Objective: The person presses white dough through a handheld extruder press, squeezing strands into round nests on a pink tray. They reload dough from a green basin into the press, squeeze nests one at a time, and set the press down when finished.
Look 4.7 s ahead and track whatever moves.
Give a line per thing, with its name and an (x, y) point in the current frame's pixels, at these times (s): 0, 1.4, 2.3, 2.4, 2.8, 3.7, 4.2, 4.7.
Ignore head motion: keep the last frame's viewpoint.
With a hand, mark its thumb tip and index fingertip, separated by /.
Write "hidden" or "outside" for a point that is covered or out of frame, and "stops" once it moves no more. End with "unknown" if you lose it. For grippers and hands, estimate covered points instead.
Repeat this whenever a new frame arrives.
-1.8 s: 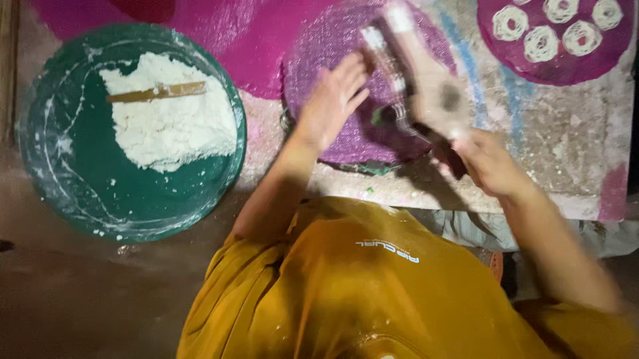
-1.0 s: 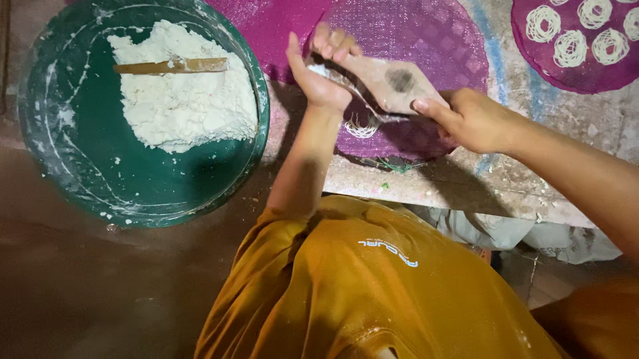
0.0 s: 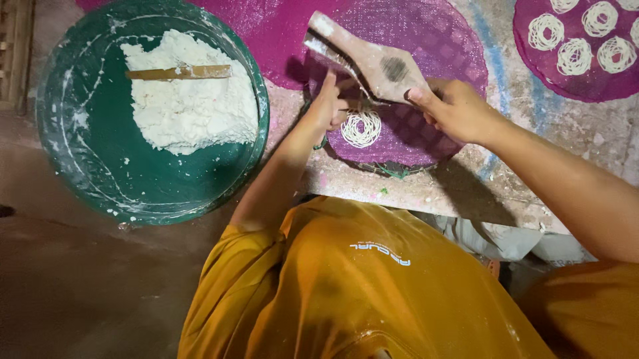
wooden dough extruder press: (384, 73) (356, 57) (382, 10) (381, 4) (239, 186) (124, 130) (71, 146) (73, 148)
flat wooden spatula: (179, 73) (179, 73) (179, 73) (179, 73) (179, 73) hidden hidden (183, 139)
left hand: (335, 80)/(353, 80) (277, 9)/(289, 29) (324, 63)/(310, 40) (329, 78)/(315, 46) (273, 188)/(297, 134) (155, 175)/(161, 167) (100, 148)/(80, 139) (98, 146)/(85, 138)
right hand: (413, 92)/(421, 109) (385, 55)/(405, 79) (407, 22)/(414, 46) (402, 27)/(409, 34) (321, 169)/(329, 103) (160, 51)/(124, 49) (220, 64)/(218, 56) (209, 146)/(182, 130)

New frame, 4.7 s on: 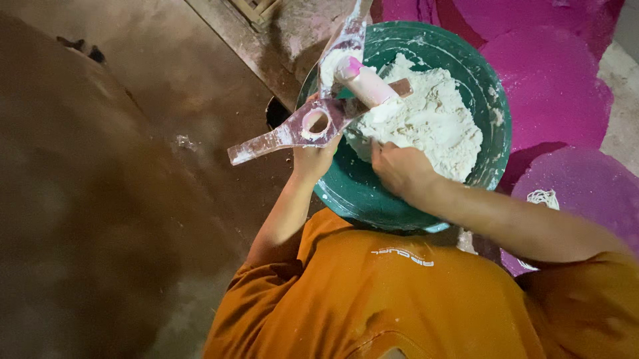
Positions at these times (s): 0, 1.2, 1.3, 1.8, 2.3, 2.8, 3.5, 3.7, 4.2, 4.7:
wooden dough extruder press: (324, 108) (402, 148) (395, 141) (387, 128) (378, 110) (352, 83) (316, 49) (428, 115) (566, 244) outside
flat wooden spatula: (373, 148) (425, 163) (432, 166) (414, 145) (396, 124) hidden hidden hidden (452, 111) (452, 111)
left hand: (344, 120)/(339, 107) (411, 169)/(413, 141) (400, 160)/(402, 139) (391, 143)/(398, 118) (383, 130)/(391, 95) (367, 89)/(358, 57) (330, 73)/(319, 50) (402, 154)/(401, 129) (508, 251)/(527, 223) (627, 278)/(625, 241)
right hand: (388, 167)/(376, 139) (452, 184)/(442, 165) (487, 184)/(469, 164) (443, 161)/(435, 147) (446, 141)/(435, 122) (415, 144)/(404, 108) (448, 151)/(440, 117) (524, 141)/(551, 75) outside outside

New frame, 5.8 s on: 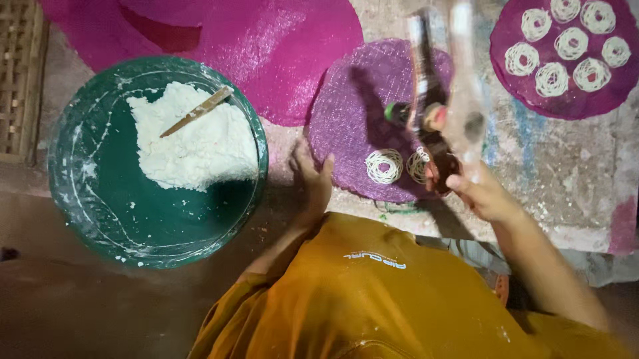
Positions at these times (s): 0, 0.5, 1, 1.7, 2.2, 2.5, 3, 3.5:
wooden dough extruder press: (449, 120) (404, 129) (390, 114) (382, 98) (393, 92) (393, 99) (360, 76) (366, 71)
round purple mesh tray: (384, 120) (399, 116) stops
left hand: (330, 152)/(306, 135) (300, 55)/(329, 55) (293, 55)/(310, 63) (292, 40)/(316, 42) (330, 118)/(336, 105) (292, 77)/(330, 55) (262, 27)/(291, 41) (269, 26)/(298, 40)
right hand: (451, 175)/(431, 163) (439, 138)/(429, 175) (416, 125)/(429, 154) (406, 112)/(423, 139) (417, 108)/(420, 128) (429, 107)/(419, 140) (388, 83)/(405, 113) (393, 75)/(409, 102)

